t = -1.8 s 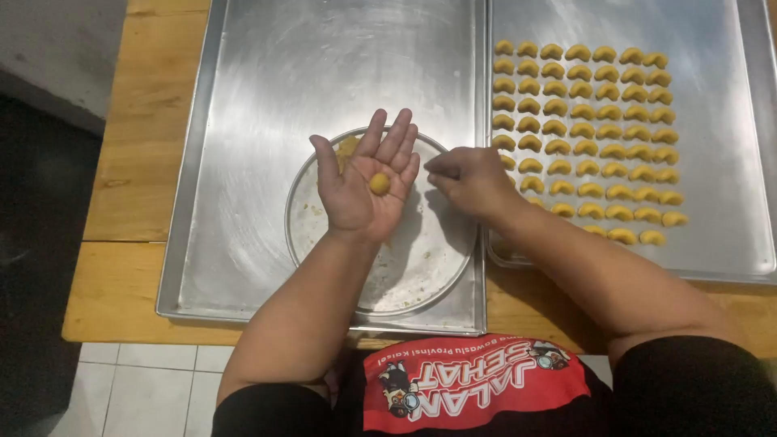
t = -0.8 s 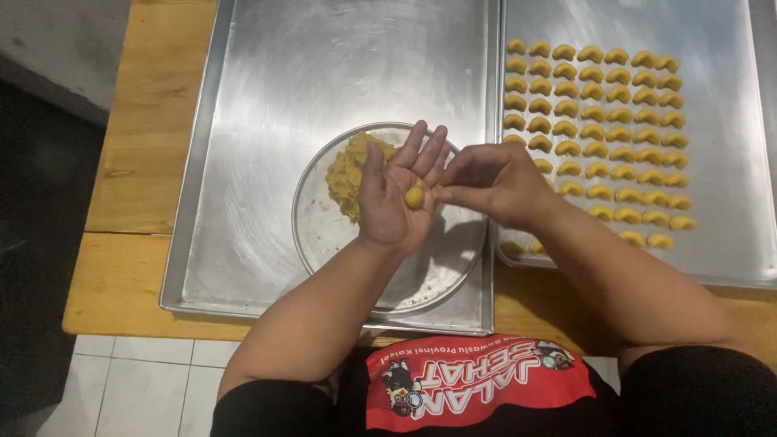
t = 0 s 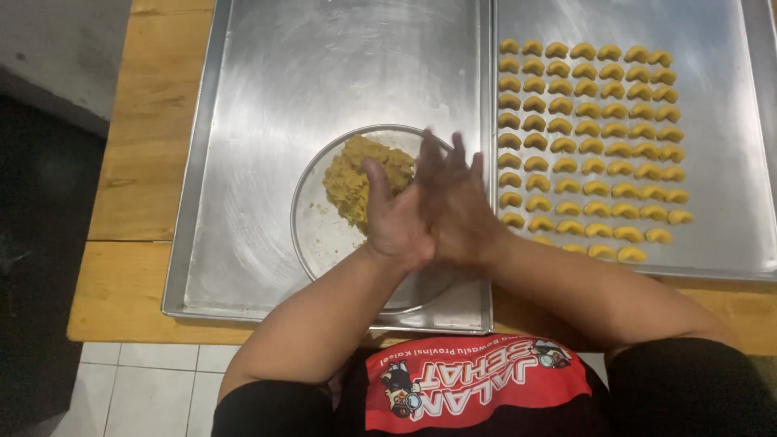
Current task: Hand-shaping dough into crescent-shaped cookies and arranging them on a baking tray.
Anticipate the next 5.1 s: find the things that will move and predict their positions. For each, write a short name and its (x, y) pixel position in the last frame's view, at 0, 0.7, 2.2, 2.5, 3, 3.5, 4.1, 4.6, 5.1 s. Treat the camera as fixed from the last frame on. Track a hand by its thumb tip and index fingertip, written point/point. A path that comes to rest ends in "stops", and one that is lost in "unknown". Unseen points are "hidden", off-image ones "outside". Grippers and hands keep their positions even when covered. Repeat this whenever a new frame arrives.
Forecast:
small yellow dough piece: hidden hidden hidden hidden hidden hidden (473, 224) (604, 262) (700, 246)
left hand: (352, 158)/(454, 136) (377, 176)/(464, 145) (395, 178)/(474, 143) (403, 182)/(478, 151) (395, 182)/(496, 128) (409, 251)/(462, 150) (402, 175)/(490, 158) (620, 206)/(618, 179) (687, 180)/(669, 168)
right hand: (402, 220)/(415, 150) (409, 309)/(419, 182) (427, 192)/(498, 120) (422, 302)/(445, 178) (418, 291)/(448, 175) (432, 220)/(492, 125) (468, 258)/(480, 213) (605, 275)/(612, 254) (703, 249)/(711, 234)

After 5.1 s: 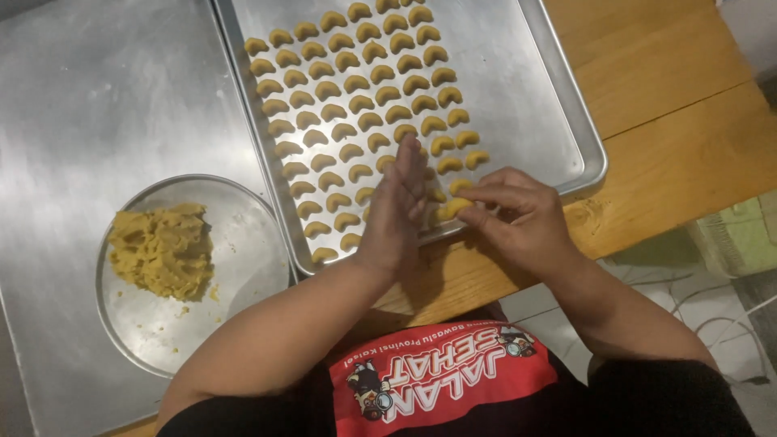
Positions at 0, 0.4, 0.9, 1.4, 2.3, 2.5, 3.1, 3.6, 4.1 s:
small yellow dough piece: (455, 209) (466, 190) (456, 187) hidden hidden hidden hidden hidden hidden
left hand: (385, 162)/(407, 137) (404, 155)/(415, 145) (416, 165)/(426, 154) (401, 165)/(415, 153) (134, 252)/(156, 226) (106, 260)/(122, 229) (104, 261)/(128, 231) (94, 263)/(121, 232) (90, 264)/(118, 232)
right hand: (460, 211)/(460, 193) (468, 206)/(468, 190) (472, 200)/(464, 191) (453, 211)/(446, 207) (235, 228)/(213, 217) (204, 229)/(157, 216) (203, 215)/(194, 205) (194, 212)/(192, 202) (211, 219)/(209, 207)

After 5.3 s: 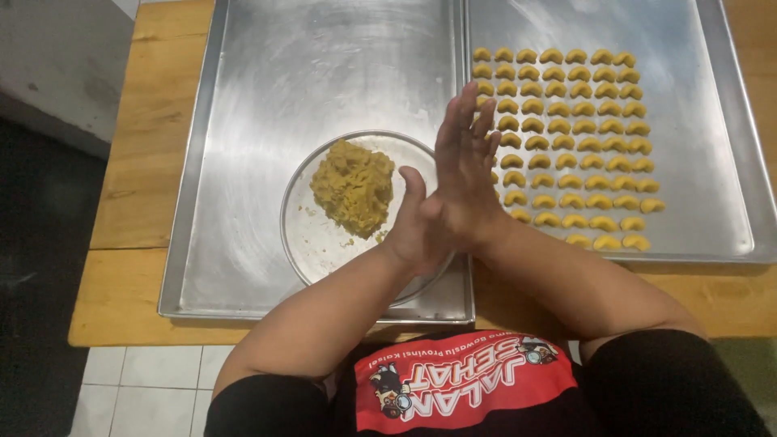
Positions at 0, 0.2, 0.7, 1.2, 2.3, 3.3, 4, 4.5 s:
left hand: (359, 165)/(465, 148) (364, 163)/(452, 159) (370, 185)/(459, 163) (376, 177)/(463, 154) (373, 166)/(471, 141) (375, 164)/(461, 138) (415, 263)/(454, 157) (398, 236)/(445, 154)
right hand: (420, 209)/(450, 102) (413, 301)/(412, 192) (422, 208)/(460, 126) (440, 213)/(470, 113) (410, 299)/(419, 179) (417, 273)/(429, 170) (426, 252)/(456, 144) (438, 221)/(472, 125)

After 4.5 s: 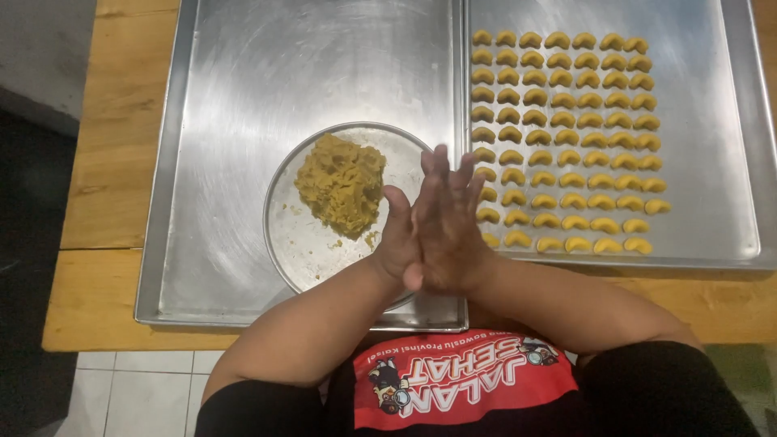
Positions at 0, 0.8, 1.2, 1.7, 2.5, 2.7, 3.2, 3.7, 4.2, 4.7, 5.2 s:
small yellow dough piece: hidden (434, 218) (440, 223) (536, 257) (676, 223) (672, 221) (662, 221) (658, 222) stops
left hand: (386, 250)/(440, 159) (363, 177)/(486, 157) (368, 174)/(456, 161) (520, 191)/(536, 163) (664, 190)/(630, 177) (689, 187)/(647, 177) (682, 192)/(636, 180) (592, 197)/(580, 176) (375, 171)/(379, 154) (342, 167)/(355, 153) (340, 164)/(351, 149)
right hand: (431, 233)/(470, 127) (428, 211)/(485, 106) (445, 250)/(453, 212) (534, 269)/(539, 249) (681, 226)/(689, 214) (680, 225)/(683, 215) (673, 229)/(675, 219) (613, 233)/(611, 213) (411, 183)/(397, 161) (376, 163)/(371, 163) (387, 147)/(390, 147)

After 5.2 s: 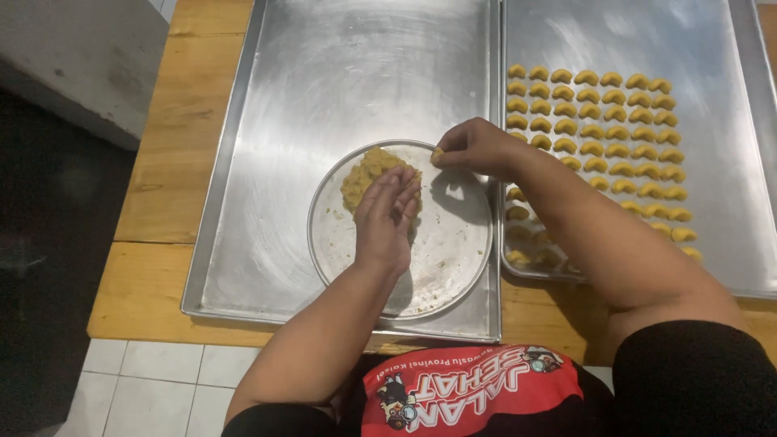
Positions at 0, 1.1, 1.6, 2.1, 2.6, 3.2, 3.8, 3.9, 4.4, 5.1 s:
small yellow dough piece: (437, 157) hidden hidden hidden hidden (503, 247) hidden hidden hidden hidden
left hand: (394, 179)/(402, 167) (369, 187)/(427, 173) (437, 168)/(545, 185) (475, 179)/(578, 178) (469, 169)/(558, 188) (441, 167)/(521, 157) (463, 173)/(562, 173) (466, 169)/(561, 170) (455, 165)/(545, 168) (455, 164)/(546, 160)
right hand: (434, 166)/(436, 166) (411, 288)/(407, 198) (462, 265)/(502, 159) (512, 240)/(565, 132) (492, 245)/(513, 142) (487, 286)/(504, 181) (514, 225)/(551, 128) (478, 281)/(499, 168) (506, 232)/(514, 142) (485, 289)/(508, 185)

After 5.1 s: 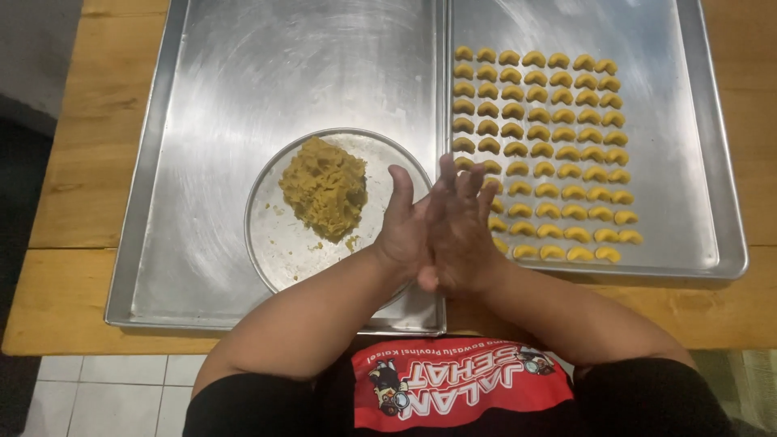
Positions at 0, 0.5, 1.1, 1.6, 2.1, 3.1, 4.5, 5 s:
left hand: (385, 157)/(482, 150) (378, 164)/(478, 145) (395, 168)/(490, 166) (400, 169)/(489, 175) (396, 165)/(480, 176) (391, 161)/(484, 157) (390, 173)/(475, 157) (393, 192)/(471, 160)
right hand: (423, 287)/(442, 177) (437, 251)/(461, 150) (443, 223)/(487, 116) (427, 239)/(468, 128) (429, 240)/(452, 130) (425, 293)/(446, 183) (423, 308)/(442, 191) (426, 302)/(453, 186)

